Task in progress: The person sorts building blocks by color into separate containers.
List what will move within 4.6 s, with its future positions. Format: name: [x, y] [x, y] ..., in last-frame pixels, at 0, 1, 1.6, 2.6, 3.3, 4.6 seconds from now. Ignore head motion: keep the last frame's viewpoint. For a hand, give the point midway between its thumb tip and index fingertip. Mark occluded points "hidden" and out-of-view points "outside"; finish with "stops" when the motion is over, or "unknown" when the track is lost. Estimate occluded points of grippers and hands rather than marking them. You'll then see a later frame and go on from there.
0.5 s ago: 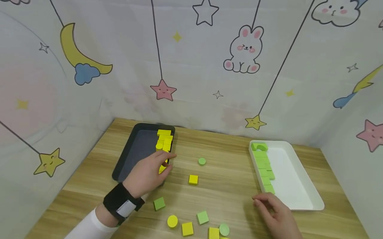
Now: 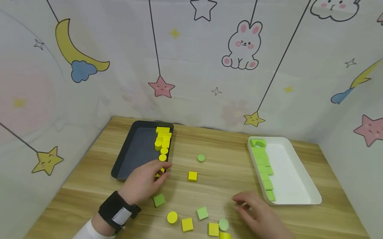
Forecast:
green square block: [202, 213] [243, 182] [274, 177] stops
yellow square block: [192, 176] [192, 176] [192, 176] [192, 176] [191, 180] [157, 152]
left hand: [169, 169] [167, 167] [167, 168] [172, 170] [192, 180] [152, 150]
right hand: [231, 202] [238, 182] [270, 180] [266, 182] [248, 191] [246, 194]

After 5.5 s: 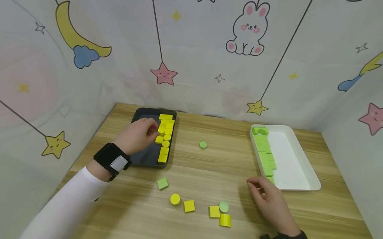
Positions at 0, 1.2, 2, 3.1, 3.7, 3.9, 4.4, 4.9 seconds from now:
green square block: [162, 183] [160, 184] [193, 175] [275, 174] stops
left hand: [155, 134] [150, 140] [151, 142] [155, 143] [156, 144] [157, 144] [196, 192] [200, 207]
right hand: [244, 182] [164, 193] [190, 174] [274, 171] [277, 172] [280, 171] [261, 175] [259, 176]

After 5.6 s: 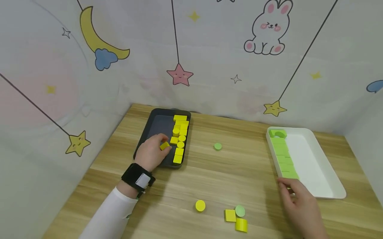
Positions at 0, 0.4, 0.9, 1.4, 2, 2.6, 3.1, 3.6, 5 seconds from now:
yellow square block: [165, 146] [172, 148] stops
green round block: [218, 146] [218, 146] [218, 146] [218, 146] [218, 146] [225, 158] [232, 168] [261, 200] [302, 189]
left hand: [167, 143] [166, 148] [168, 148] [169, 146] [170, 144] [194, 159] stops
right hand: [275, 181] [274, 183] [272, 182] [272, 183] [257, 177] [214, 153] [228, 165] [252, 187] [299, 183]

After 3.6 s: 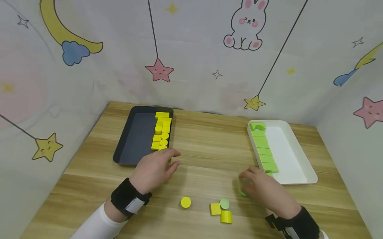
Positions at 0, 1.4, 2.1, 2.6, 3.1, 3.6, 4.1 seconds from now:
green round block: [243, 193] [280, 178] stops
yellow cylinder block: [186, 202] [186, 202] [186, 202] [177, 186] [150, 152] [154, 151] [155, 151]
left hand: [177, 158] [177, 158] [187, 184] [178, 183] [153, 152] [153, 151] [157, 146]
right hand: [235, 181] [277, 173] [249, 174] [247, 177] [246, 177] [245, 177] [237, 183]

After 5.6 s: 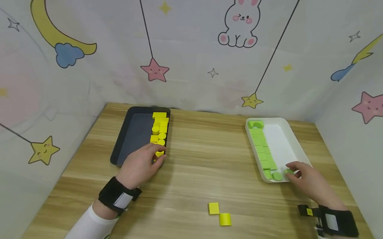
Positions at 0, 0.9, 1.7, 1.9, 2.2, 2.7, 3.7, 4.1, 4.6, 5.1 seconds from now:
yellow square block: [214, 208] [214, 208] [213, 214] [209, 211] [195, 183] [142, 155] [147, 160] [150, 162] stops
yellow half-cylinder block: [225, 219] [225, 219] [225, 219] [225, 219] [225, 219] [225, 219] [225, 219] [225, 219] [219, 210] [215, 202]
left hand: [163, 153] [178, 165] [211, 215] [208, 211] [193, 182] [143, 155] [158, 153] [203, 183] [227, 226] [211, 200]
right hand: [280, 170] [271, 171] [255, 172] stops

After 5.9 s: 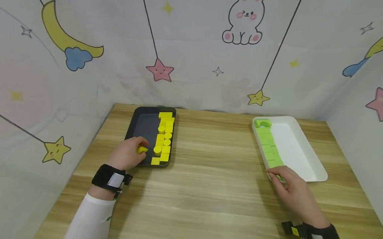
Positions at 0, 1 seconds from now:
yellow half-cylinder block: [142, 150] [148, 160]

